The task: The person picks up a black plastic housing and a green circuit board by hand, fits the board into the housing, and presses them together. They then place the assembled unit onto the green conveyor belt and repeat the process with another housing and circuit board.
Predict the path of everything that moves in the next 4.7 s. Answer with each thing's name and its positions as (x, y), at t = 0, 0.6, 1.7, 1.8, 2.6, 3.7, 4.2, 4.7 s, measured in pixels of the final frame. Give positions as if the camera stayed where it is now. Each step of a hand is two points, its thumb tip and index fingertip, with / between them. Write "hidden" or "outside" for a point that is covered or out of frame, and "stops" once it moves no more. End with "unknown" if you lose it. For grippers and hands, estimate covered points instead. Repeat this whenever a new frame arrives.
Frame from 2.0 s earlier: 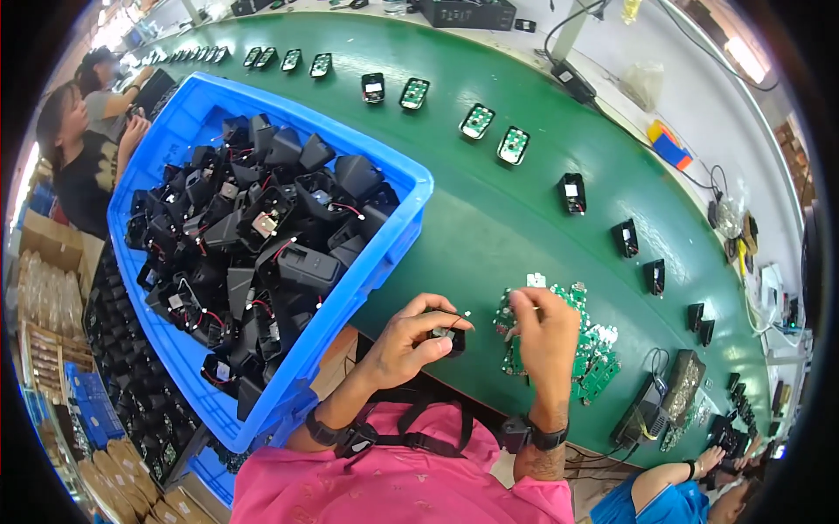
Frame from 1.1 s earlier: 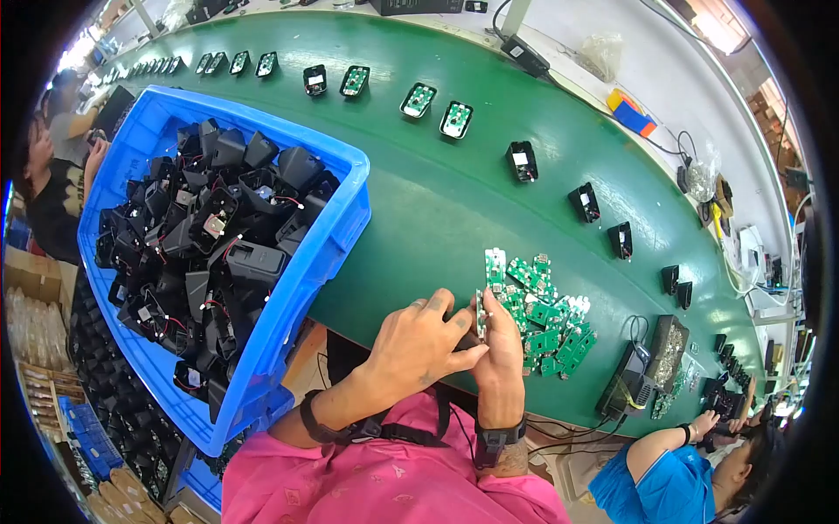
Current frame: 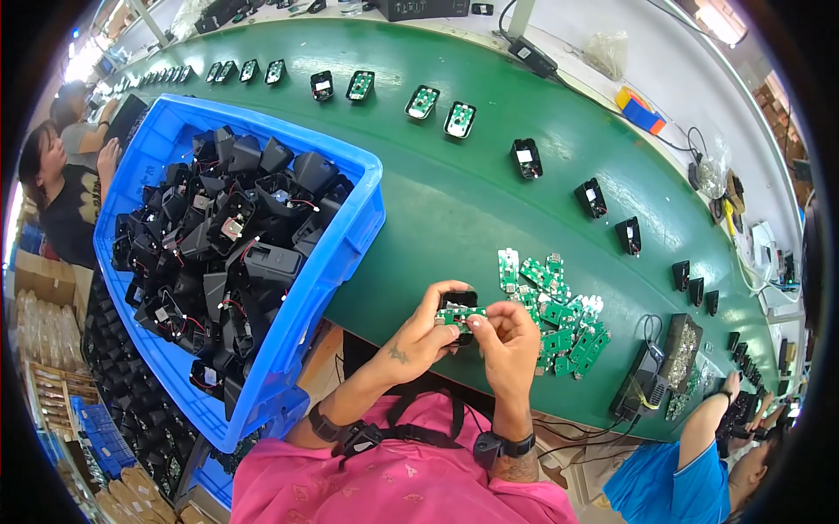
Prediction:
black plastic housing: (458, 312) (460, 313) (467, 317) (467, 318) (459, 350) (468, 336) (458, 332) (460, 330)
green circuit board: (460, 316) (459, 321) (468, 332) (468, 333) (465, 351) (467, 345) (458, 333) (459, 330)
left hand: (461, 334)/(465, 291) (462, 330)/(465, 292) (445, 358)/(469, 308) (446, 358)/(468, 308) (459, 369)/(465, 319) (454, 343)/(470, 301) (444, 341)/(450, 306) (446, 336)/(453, 306)
right hand: (476, 315)/(482, 315) (469, 322)/(462, 315) (471, 354)/(475, 352) (470, 354)/(475, 351) (481, 344)/(480, 353) (482, 345)/(483, 357) (466, 345)/(475, 356) (465, 335)/(470, 301)

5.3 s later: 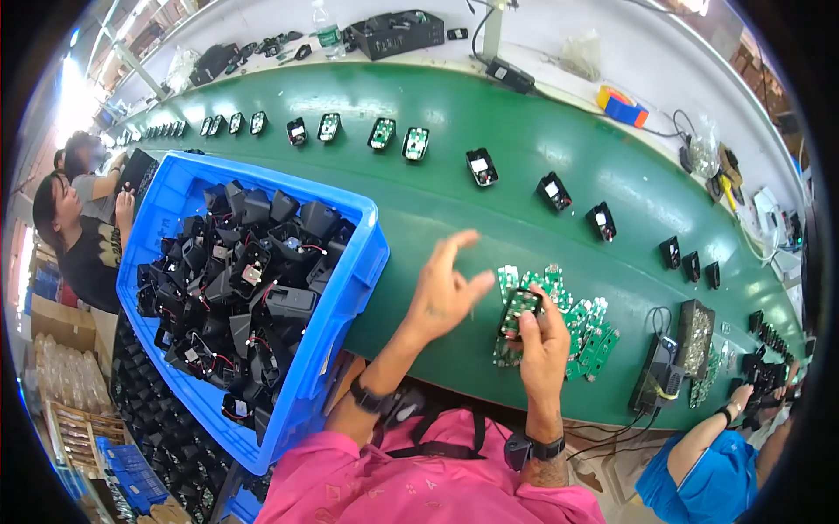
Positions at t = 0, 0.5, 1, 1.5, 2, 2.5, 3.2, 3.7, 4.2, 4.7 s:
black plastic housing: (520, 313) (517, 296) (463, 161) (401, 165) stops
green circuit board: (520, 312) (516, 294) (462, 160) (401, 164) stops
black plastic housing: (481, 168) (451, 185) (392, 310) (422, 327) (430, 368) (406, 350) (416, 354) (408, 353) (399, 317) (440, 321)
green circuit board: (507, 282) (507, 282) (507, 282) (507, 282) (507, 282) (502, 289) (511, 236) (504, 230) (504, 305) (494, 340)
left hand: (483, 277)/(470, 233) (489, 194)/(456, 164) (457, 322)/(415, 277) (479, 350)/(451, 303) (486, 374)/(477, 325) (465, 351)/(467, 346) (459, 343)/(466, 354) (453, 337)/(462, 350) (462, 344)/(460, 338) (484, 351)/(479, 342)
right hand: (523, 314)/(528, 288) (548, 271)/(548, 251) (472, 159)/(482, 153) (456, 349)/(459, 328) (481, 372)/(479, 351) (510, 313)/(513, 287) (517, 222)/(519, 216) (522, 213)/(521, 212) (515, 311)/(495, 306) (504, 336)/(492, 329)

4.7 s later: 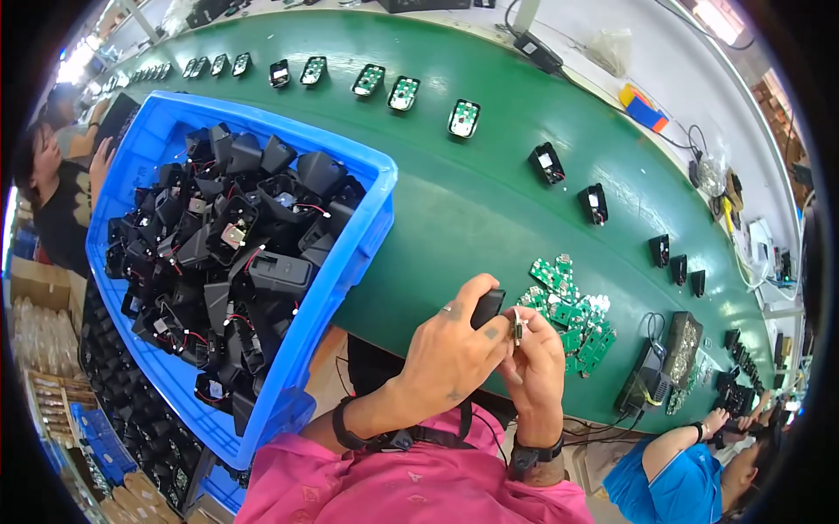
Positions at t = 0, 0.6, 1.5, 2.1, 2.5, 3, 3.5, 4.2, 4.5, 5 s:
black plastic housing: (486, 309) (481, 304) (451, 305) (478, 324) (482, 318) (450, 317) (454, 337) (489, 348) (482, 333) (487, 332)
green circuit board: (516, 327) (480, 309) (457, 314) (478, 340) (482, 335) (475, 336) (471, 337) (493, 377) (489, 361) (482, 350)
left hand: (500, 337)/(496, 327) (465, 323)/(475, 281) (459, 319)/(465, 273) (456, 351)/(487, 302) (460, 350)/(493, 301) (460, 341)/(477, 297) (462, 348)/(475, 294) (493, 348)/(503, 305) (484, 337)/(490, 295) (460, 337)/(467, 304)
right hand: (520, 322)/(507, 312) (497, 319)/(504, 306) (478, 329)/(480, 326) (480, 356)/(484, 357) (481, 353)/(487, 356) (473, 338)/(476, 342) (497, 316)/(491, 324) (507, 339)/(509, 348) (502, 341)/(500, 338) (480, 358)/(483, 368)

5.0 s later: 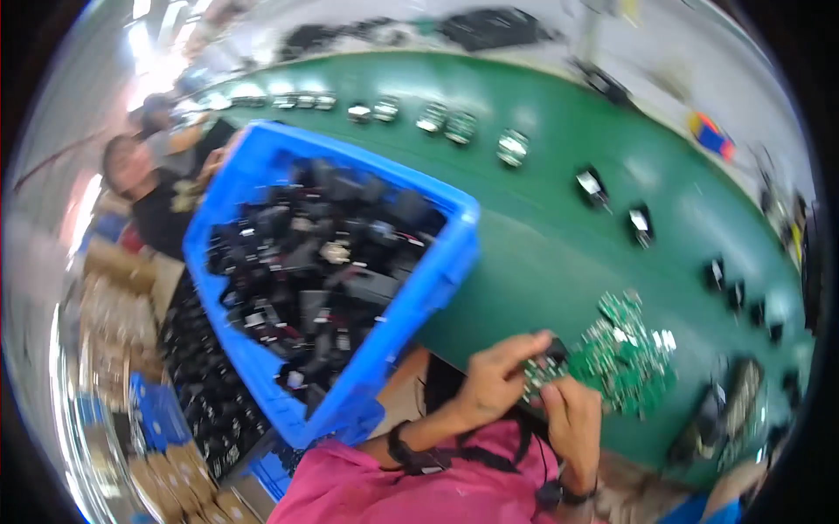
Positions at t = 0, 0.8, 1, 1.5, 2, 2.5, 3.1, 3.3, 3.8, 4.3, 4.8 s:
black plastic housing: (549, 359) (558, 354) (550, 351) (550, 350) (555, 208) (545, 166) stops
green circuit board: (543, 376) (556, 356) (550, 352) (550, 350) (555, 207) (545, 165) stops
black plastic housing: (591, 187) (591, 187) (591, 187) (591, 187) (591, 187) (609, 191) (579, 367) (541, 384) (533, 380) (535, 387) (542, 375)
green circuit board: hidden hidden hidden hidden hidden hidden hidden (581, 364) (581, 364) (599, 375) (585, 383)
left hand: (532, 369)/(542, 337) (532, 364)/(543, 333) (529, 360)/(539, 333) (535, 359)/(547, 332) (541, 207)/(545, 182) (590, 215)/(572, 155) (556, 385)/(578, 339) (521, 402)/(545, 358) (519, 413)/(531, 357) (547, 398)/(542, 379) (560, 385)/(538, 373)
right hand: (545, 389)/(546, 400) (550, 368)/(560, 343) (545, 365)/(559, 331) (553, 354)/(558, 327) (531, 359)/(549, 337) (506, 380)/(511, 373) (565, 378)/(570, 371) (536, 398)/(537, 388) (579, 391)/(591, 365) (606, 372)/(614, 360) (583, 393)/(591, 387)

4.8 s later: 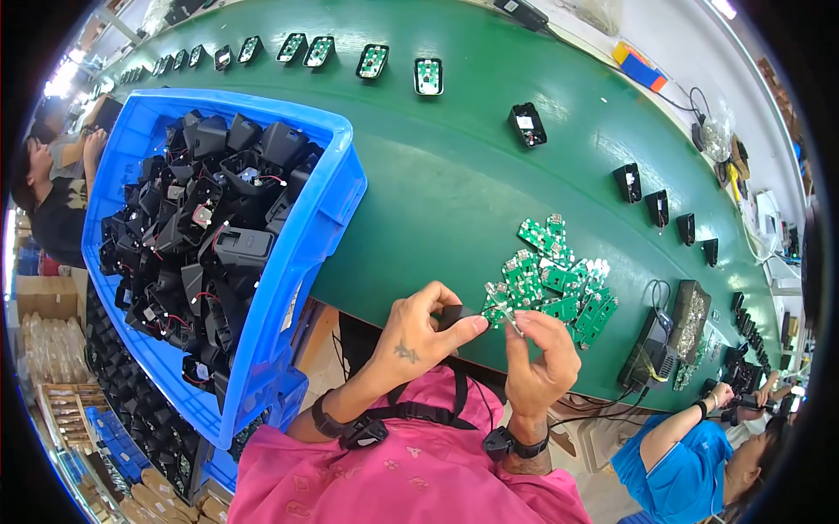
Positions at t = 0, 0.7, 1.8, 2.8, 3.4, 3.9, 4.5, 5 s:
black plastic housing: (455, 318) (482, 310) (484, 333) (477, 306) (479, 302) (489, 301) (481, 302) (478, 313)
green circuit board: (510, 318) (480, 318) hidden (479, 325) (478, 319) (483, 323) (499, 311) (462, 319)
left hand: (481, 323)/(454, 310) (469, 324)/(477, 270) (485, 338)/(504, 288) (463, 334)/(472, 277) (461, 329)/(468, 273) (463, 332)/(486, 281) (463, 333)/(488, 295) (454, 336)/(454, 277)
right hand: (510, 328)/(518, 322) (497, 335)/(494, 328) (492, 327)/(496, 314) (491, 334)/(493, 335) (491, 331)/(496, 325) (491, 338)/(494, 339) (485, 334)/(488, 334) (476, 324)/(481, 323)

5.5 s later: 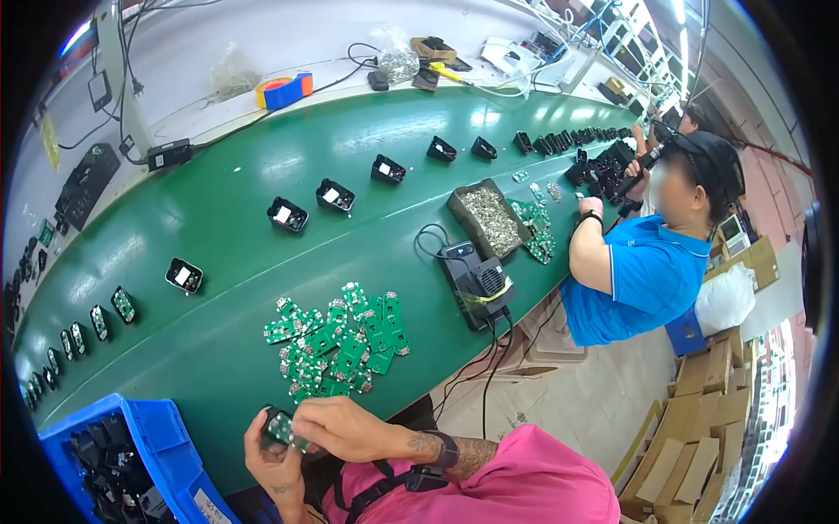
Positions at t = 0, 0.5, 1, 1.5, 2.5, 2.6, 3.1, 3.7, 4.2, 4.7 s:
black plastic housing: (279, 428) (278, 438) (271, 432) (281, 428) (256, 384) (263, 373) (262, 301) (211, 247) (170, 274) (170, 274)
green circuit board: (287, 431) (278, 442) (275, 436) (280, 429) (256, 384) (263, 373) (260, 300) (210, 247) (169, 273) (169, 273)
black plastic housing: (185, 276) (185, 276) (185, 276) (185, 276) (185, 276) (185, 276) (185, 276) (200, 368) (271, 426) (268, 452)
left hand: (301, 436)/(261, 408) (284, 434)/(254, 408) (292, 445)/(264, 410) (293, 434)/(274, 408) (264, 380)/(255, 355) (271, 370)/(264, 345) (199, 291)/(147, 283) (231, 349)/(187, 346) (311, 430)/(259, 401) (305, 455)/(262, 420)
right hand: (296, 431)/(303, 430) (307, 447)/(310, 444) (301, 425)/(319, 428) (297, 419)/(290, 401) (294, 409)/(254, 352) (305, 400)/(259, 345) (290, 314)/(265, 267) (223, 260)/(203, 223) (318, 446)/(300, 420) (294, 330)/(279, 304)

